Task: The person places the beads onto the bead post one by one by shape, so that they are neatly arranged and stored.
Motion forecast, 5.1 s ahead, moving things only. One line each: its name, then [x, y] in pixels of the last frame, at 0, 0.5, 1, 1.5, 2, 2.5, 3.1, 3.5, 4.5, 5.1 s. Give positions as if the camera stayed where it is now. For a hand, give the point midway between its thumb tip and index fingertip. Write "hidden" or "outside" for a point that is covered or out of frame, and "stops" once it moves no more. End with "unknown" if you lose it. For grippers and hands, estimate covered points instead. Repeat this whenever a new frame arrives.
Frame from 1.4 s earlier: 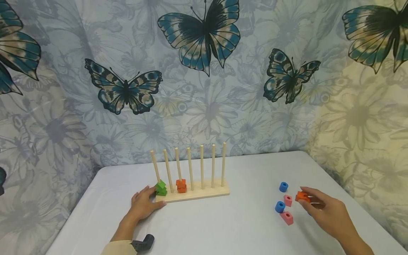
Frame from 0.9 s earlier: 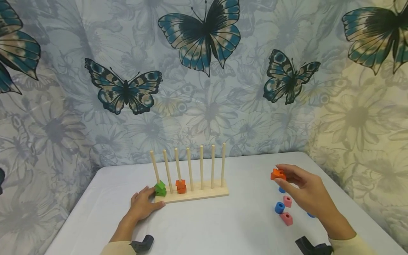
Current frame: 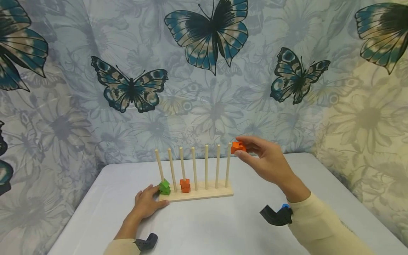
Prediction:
orange star-shaped bead: [238, 147] [214, 138] [193, 136] [184, 139] [180, 144] [181, 150] [182, 155] [182, 161] [184, 176] [184, 176]
right hand: [242, 148] [217, 139] [195, 137] [186, 140] [183, 144] [183, 149] [186, 154] [186, 161] [194, 164] [221, 165]

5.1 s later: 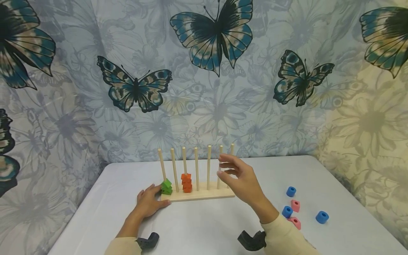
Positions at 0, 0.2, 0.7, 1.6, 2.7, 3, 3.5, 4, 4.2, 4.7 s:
pink trapezoid bead: [295, 205] [295, 205] [295, 205] [295, 205] [293, 205] [290, 205] [292, 198] [286, 177] [277, 166] [253, 149]
right hand: [224, 165] [233, 168] [261, 177] [310, 186] [299, 204] [297, 205] [299, 201] [293, 179] [283, 168] [259, 151]

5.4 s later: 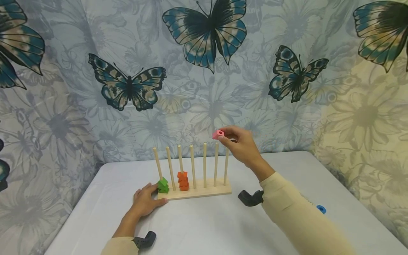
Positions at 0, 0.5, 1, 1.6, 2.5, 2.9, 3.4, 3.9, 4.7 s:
pink trapezoid bead: [218, 135] [208, 136] [204, 143] [204, 146] [204, 157] [204, 164] [204, 172] [204, 176] [205, 186]
right hand: [224, 135] [214, 137] [209, 143] [210, 144] [210, 156] [210, 163] [210, 172] [210, 176] [218, 166]

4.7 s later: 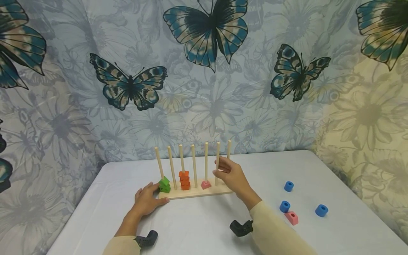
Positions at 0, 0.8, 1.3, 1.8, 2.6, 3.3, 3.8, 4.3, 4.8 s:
pink trapezoid bead: [292, 217] [292, 217] [292, 217] [292, 217] [292, 217] [295, 213] [297, 195] [278, 171] [255, 151]
right hand: [220, 165] [256, 168] [292, 179] [305, 190] [301, 215] [303, 215] [306, 195] [287, 172] [264, 152]

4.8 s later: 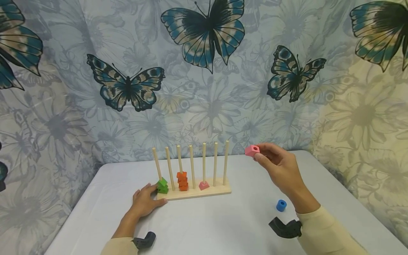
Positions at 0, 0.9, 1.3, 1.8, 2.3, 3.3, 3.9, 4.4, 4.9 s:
pink trapezoid bead: [252, 151] [218, 136] [209, 137] [205, 141] [203, 146] [203, 162] [203, 171] [204, 178] [204, 182]
right hand: [261, 153] [226, 137] [217, 136] [213, 141] [211, 145] [211, 159] [212, 169] [213, 176] [217, 178]

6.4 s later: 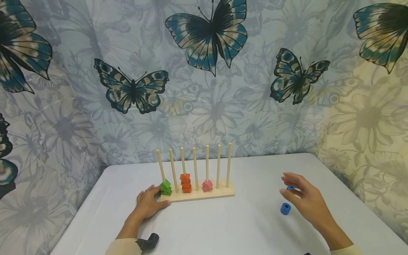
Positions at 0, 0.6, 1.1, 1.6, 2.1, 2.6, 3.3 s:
blue cylindrical bead: [286, 209] [286, 209] [286, 209] [284, 204] [278, 184] [265, 162] [250, 143]
right hand: [288, 182] [287, 197] [288, 207] [285, 202] [281, 182] [268, 161] [253, 143]

